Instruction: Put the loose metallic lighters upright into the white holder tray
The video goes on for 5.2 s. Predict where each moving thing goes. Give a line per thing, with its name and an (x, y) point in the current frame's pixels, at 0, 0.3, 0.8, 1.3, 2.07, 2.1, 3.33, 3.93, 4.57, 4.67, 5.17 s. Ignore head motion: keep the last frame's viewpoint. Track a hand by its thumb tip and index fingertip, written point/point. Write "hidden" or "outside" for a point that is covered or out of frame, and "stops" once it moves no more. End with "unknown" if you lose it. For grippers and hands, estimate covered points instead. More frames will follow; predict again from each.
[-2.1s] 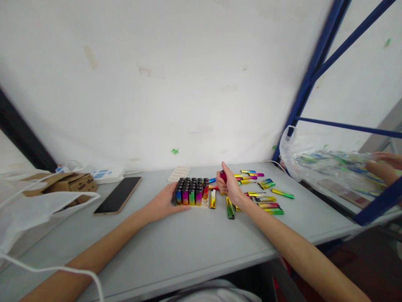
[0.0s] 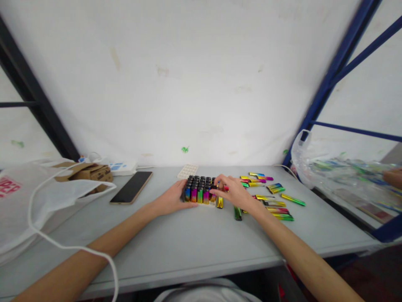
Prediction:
white tray packed with lighters: (200, 192) (200, 192) (200, 192) (200, 192) (200, 192) (200, 192) (200, 194) (162, 211) (183, 178) (186, 175) (188, 169)
white holder tray with open slots: (188, 171) (188, 171) (188, 171) (188, 171) (188, 171) (188, 171) (188, 171) (187, 173) (203, 202) stops
silver and gold lighter: (220, 200) (220, 200) (220, 192) (227, 175) (224, 181) (224, 181) (212, 197) (180, 209) (195, 178) (197, 174) (199, 168)
left hand: (197, 206)/(195, 184) (198, 205)/(196, 183) (196, 206)/(193, 184) (196, 206)/(193, 184) (196, 206)/(193, 184) (196, 206)/(193, 185) (196, 206)/(193, 185) (158, 224)/(155, 202) unknown
right hand: (209, 190)/(215, 188) (220, 183)/(219, 183) (220, 192)/(219, 190) (221, 173)/(225, 181) (219, 180)/(226, 189) (219, 180)/(226, 189) (217, 178)/(216, 178) (181, 187)/(178, 181) (205, 216)/(195, 215) (205, 205)/(196, 202) (218, 181)/(214, 182)

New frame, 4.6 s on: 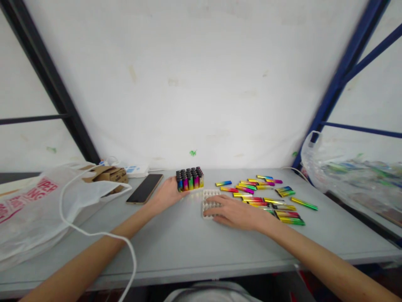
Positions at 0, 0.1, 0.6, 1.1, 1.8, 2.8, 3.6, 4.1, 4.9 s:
white tray packed with lighters: (192, 181) (194, 177) (197, 171) stops
white holder tray with open slots: (211, 204) (211, 206) (212, 204) (213, 203) (211, 194) (220, 200) (221, 200) (223, 202) (214, 194)
silver and gold lighter: (203, 180) (205, 176) (207, 171) stops
blue and gold lighter: (223, 183) (223, 183) (222, 183) (229, 172) (233, 173) (231, 180) (214, 185) (212, 189) (202, 182)
red and gold lighter: (229, 190) (229, 190) (229, 190) (229, 190) (229, 190) hidden hidden hidden (239, 189)
right hand: (214, 217)/(204, 216) (213, 206)/(204, 204) (226, 184)/(222, 185) (226, 172)/(228, 173) (226, 169)/(229, 179) (222, 177)/(228, 185) (214, 187)/(215, 190) (208, 194)/(215, 194) (236, 193)/(235, 192)

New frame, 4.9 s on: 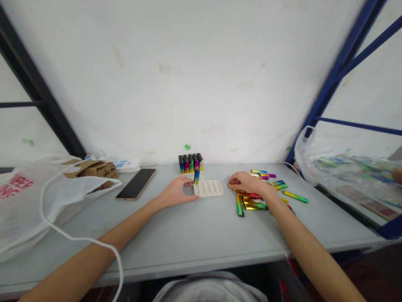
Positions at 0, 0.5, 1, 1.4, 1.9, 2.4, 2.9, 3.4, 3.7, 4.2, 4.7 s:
red and gold lighter: (234, 183) (227, 169) (222, 176) (221, 175) (226, 176) (223, 179) (213, 185) (205, 183) stops
magenta and gold lighter: (242, 181) (242, 181) (242, 181) (242, 181) (242, 181) (242, 181) (242, 181) (242, 181) (242, 181) (242, 180) (231, 166)
left hand: (197, 197)/(196, 185) (203, 201)/(200, 189) stops
right hand: (231, 187)/(229, 186) (226, 167)/(226, 176) (216, 173)/(225, 180) (218, 168)/(221, 180) (224, 169)/(229, 179) (221, 170)/(224, 183) (208, 178)/(211, 183) (202, 182)/(204, 185) (201, 181)/(206, 181) (243, 184)/(243, 183) (230, 165)/(230, 167)

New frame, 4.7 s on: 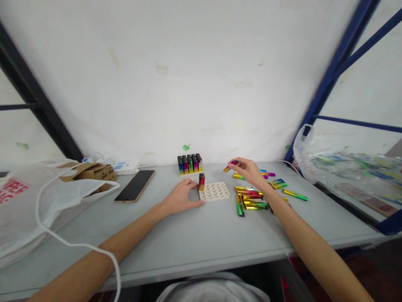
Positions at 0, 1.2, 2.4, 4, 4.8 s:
magenta and gold lighter: (231, 166) (220, 180) (206, 188) (202, 185) (202, 185)
red and gold lighter: hidden hidden hidden (237, 179) (230, 173)
right hand: (229, 165)/(229, 166) (217, 172)/(222, 185) (205, 182)/(206, 184) (232, 179)/(232, 179) (227, 163)/(227, 172)

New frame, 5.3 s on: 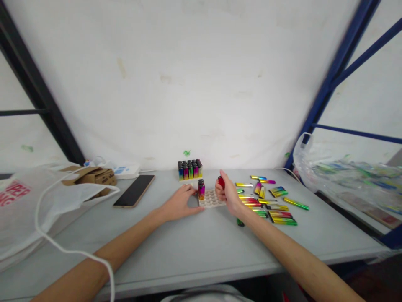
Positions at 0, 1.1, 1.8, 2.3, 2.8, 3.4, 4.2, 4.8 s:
red and gold lighter: (221, 182) (211, 193) (203, 196) stops
silver and gold lighter: (244, 185) (244, 185) (244, 185) (240, 179) (237, 175) (228, 175) (221, 184) (221, 183)
right hand: (219, 171)/(222, 188) (204, 186)/(206, 191) (203, 195)/(202, 193) (233, 179)/(231, 180) (237, 177)/(237, 177) (229, 169)/(227, 175) (216, 183)/(224, 193) (215, 182)/(223, 191)

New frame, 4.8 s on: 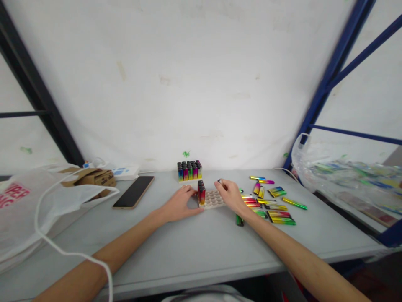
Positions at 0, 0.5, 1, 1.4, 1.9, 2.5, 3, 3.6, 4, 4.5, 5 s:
white holder tray with open slots: (214, 200) (214, 200) (214, 200) (214, 200) (214, 200) (214, 200) (214, 200) (214, 200) (210, 206) (210, 205) (214, 209)
silver and gold lighter: (220, 183) (211, 196) (204, 197) (203, 199) (203, 199) (203, 199) (203, 199) (203, 199) (197, 204) (197, 203) (200, 206)
blue and gold lighter: (258, 178) (258, 178) (258, 178) (251, 179) (246, 179) (228, 178) (210, 186) (217, 180) (224, 182) (224, 183) (213, 191)
left hand: (203, 210)/(199, 198) (204, 210)/(199, 199) (204, 209)/(200, 199) (204, 209)/(198, 199) (203, 209)/(198, 198) (204, 210)/(198, 198) (204, 210)/(199, 199) (204, 210)/(200, 198) (197, 214)/(196, 202) (200, 215)/(196, 201) (203, 218)/(200, 203)
right hand: (215, 182)/(223, 191) (207, 192)/(216, 199) (200, 204)/(206, 204) (245, 174)/(244, 170) (241, 182)/(241, 181) (223, 177)/(222, 179) (207, 188)/(203, 186) (213, 181)/(210, 183) (217, 181)/(224, 190) (217, 182)/(222, 191) (209, 186)/(213, 193)

